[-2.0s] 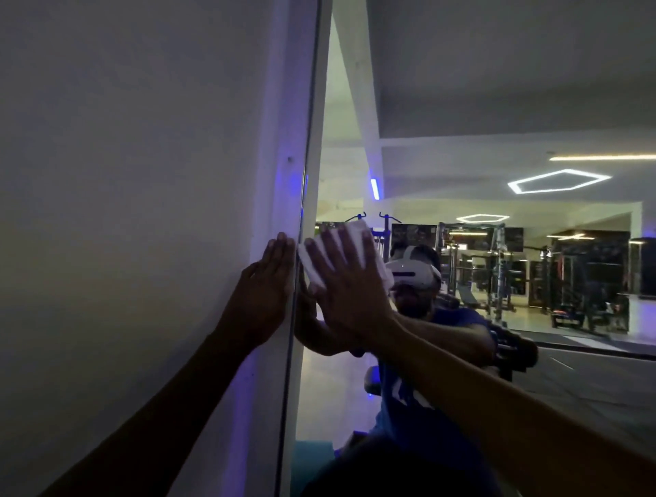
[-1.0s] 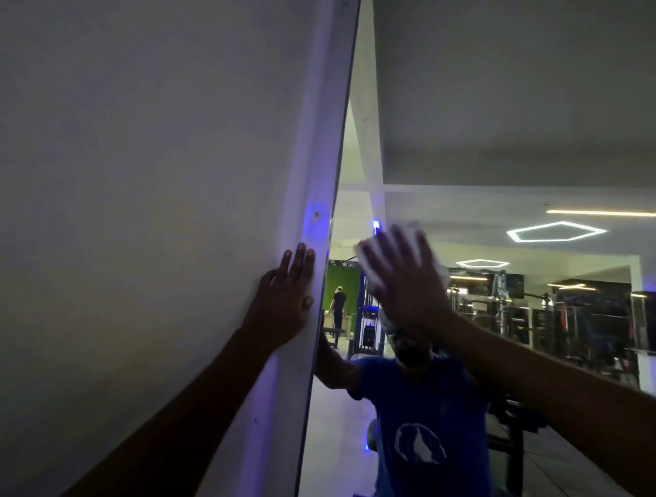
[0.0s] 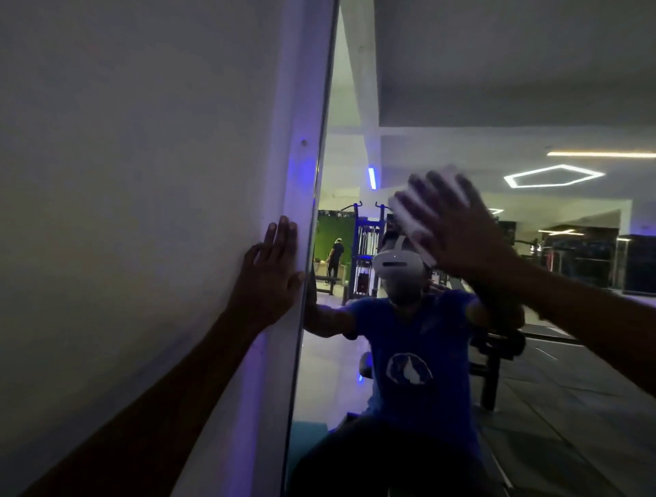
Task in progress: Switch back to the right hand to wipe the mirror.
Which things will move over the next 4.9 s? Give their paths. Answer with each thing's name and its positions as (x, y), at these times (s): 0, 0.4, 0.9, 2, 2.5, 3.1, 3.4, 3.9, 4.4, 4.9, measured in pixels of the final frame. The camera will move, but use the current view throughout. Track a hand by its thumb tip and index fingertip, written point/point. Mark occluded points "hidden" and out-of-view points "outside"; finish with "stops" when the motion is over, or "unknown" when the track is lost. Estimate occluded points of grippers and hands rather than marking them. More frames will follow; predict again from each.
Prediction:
white folded towel: (430, 210) (372, 367) (362, 394) outside (367, 458) (352, 483) (434, 332) (489, 348) (498, 242) (476, 164)
left hand: (301, 273)/(291, 231) (298, 290)/(289, 247) (294, 321)/(290, 275) (264, 464)/(266, 403) outside/(256, 452) outside/(271, 448) (288, 394)/(275, 341) (291, 361)/(292, 311) (294, 285)/(295, 253) (303, 237)/(301, 197)
right hand: (415, 229)/(403, 190) (356, 401)/(333, 359) (336, 422)/(332, 369) outside (328, 471)/(349, 426) outside/(332, 451) (399, 335)/(419, 298) (444, 346)/(478, 308) (449, 233)/(489, 197) (431, 164)/(462, 122)

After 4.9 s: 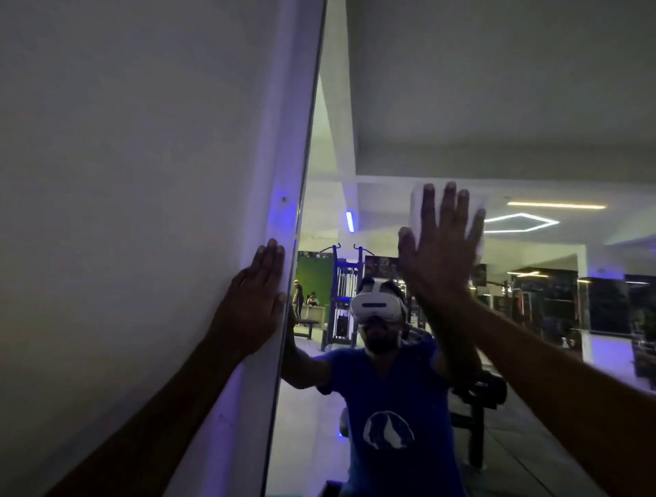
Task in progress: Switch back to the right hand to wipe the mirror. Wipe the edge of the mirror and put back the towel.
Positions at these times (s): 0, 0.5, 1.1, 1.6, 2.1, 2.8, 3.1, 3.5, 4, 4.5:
white folded towel: (448, 223) (512, 285) (477, 390) (384, 390) (416, 124) outside outside outside outside hidden
left hand: (280, 292)/(278, 250) (279, 291)/(274, 253) (277, 412)/(263, 364) (251, 421)/(259, 391) (349, 127)/(360, 130) outside outside outside outside outside
right hand: (406, 222)/(433, 184) (469, 290)/(489, 248) (427, 392)/(470, 357) (365, 419)/(364, 363) (426, 120)/(425, 103) outside outside outside outside unknown

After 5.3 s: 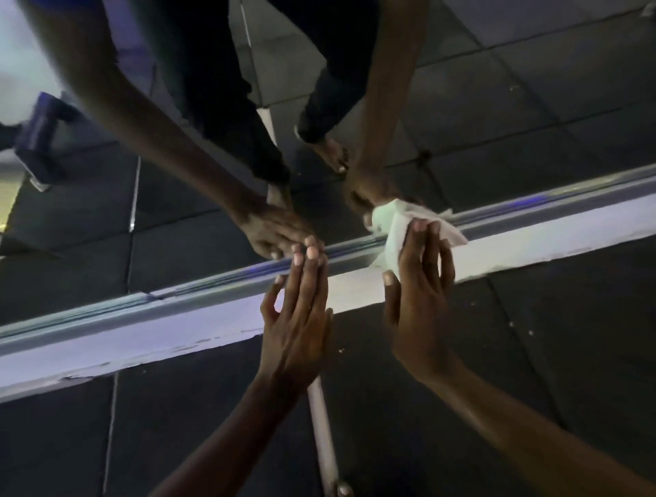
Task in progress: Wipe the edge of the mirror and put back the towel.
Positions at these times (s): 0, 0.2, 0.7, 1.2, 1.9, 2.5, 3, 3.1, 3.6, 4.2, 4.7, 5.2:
white folded towel: (418, 240) (405, 250) (383, 251) (359, 251) (153, 314) outside outside outside outside outside outside outside
left hand: (326, 305)/(317, 255) (312, 300)/(310, 260) (256, 301)/(230, 277) (221, 320)/(199, 288) (86, 375)/(23, 344) outside outside outside outside outside outside outside
right hand: (387, 266)/(419, 222) (354, 285)/(389, 229) (357, 272)/(351, 233) (327, 281)/(332, 242) (151, 348)/(115, 311) outside outside (24, 347)/outside outside outside outside outside

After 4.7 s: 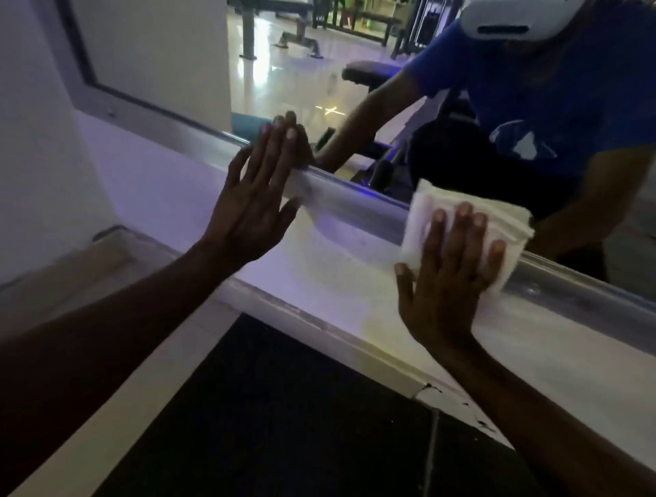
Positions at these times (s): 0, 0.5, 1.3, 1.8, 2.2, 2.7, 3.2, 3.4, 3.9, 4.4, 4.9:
white folded towel: (466, 241) (365, 193) (371, 202) (306, 172) (155, 105) (159, 109) outside hidden hidden hidden hidden
left hand: (297, 191)/(284, 132) (256, 168)/(245, 115) (255, 181)/(247, 121) (137, 139)/(112, 81) (115, 113)/(80, 64) (58, 101)/(53, 65) outside unknown
right hand: (411, 257)/(455, 213) (331, 222)/(344, 168) (340, 222)/(363, 173) (268, 186)/(290, 139) (155, 134)/(136, 82) (167, 129)/(143, 90) outside unknown

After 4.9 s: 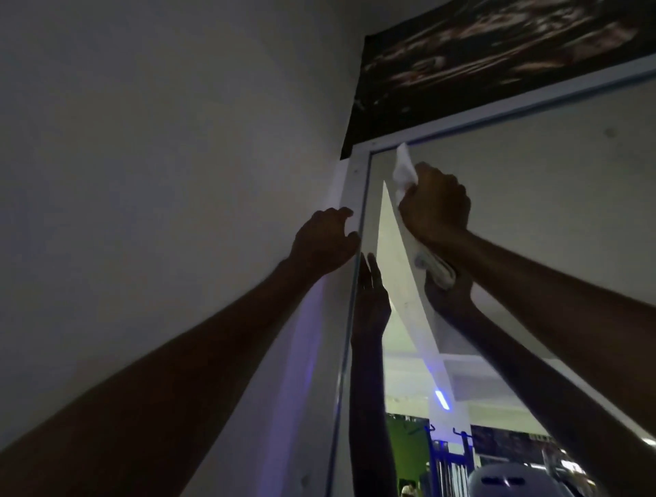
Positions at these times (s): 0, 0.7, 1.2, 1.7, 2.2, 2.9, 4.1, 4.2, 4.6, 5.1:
white folded towel: (406, 174) (353, 177) (346, 236) (331, 286) (330, 343) outside hidden hidden hidden hidden
left hand: (359, 232)/(344, 214) (356, 234)/(338, 211) (349, 291)/(330, 282) (339, 355)/(310, 325) (325, 480)/(285, 415) outside unknown
right hand: (405, 187)/(413, 182) (338, 186)/(344, 164) (323, 243)/(334, 215) (312, 308)/(318, 271) (301, 371)/(299, 325) outside unknown

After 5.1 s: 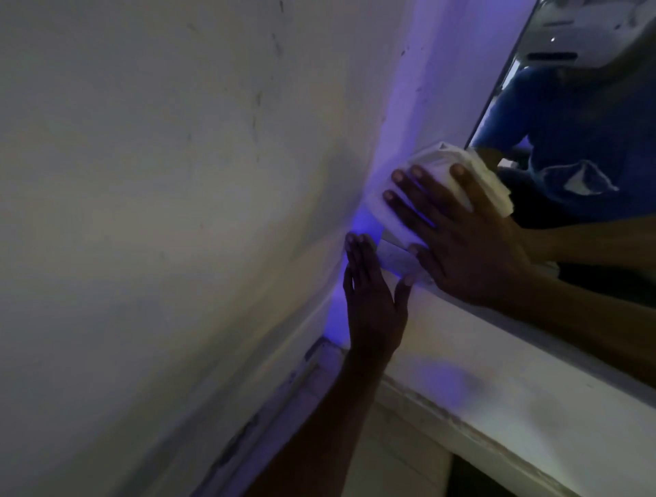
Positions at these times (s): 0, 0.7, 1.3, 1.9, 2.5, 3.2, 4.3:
white folded towel: (437, 197) outside hidden hidden hidden hidden hidden
left hand: (406, 268)/(362, 240) outside unknown
right hand: (417, 235)/(398, 183) outside unknown

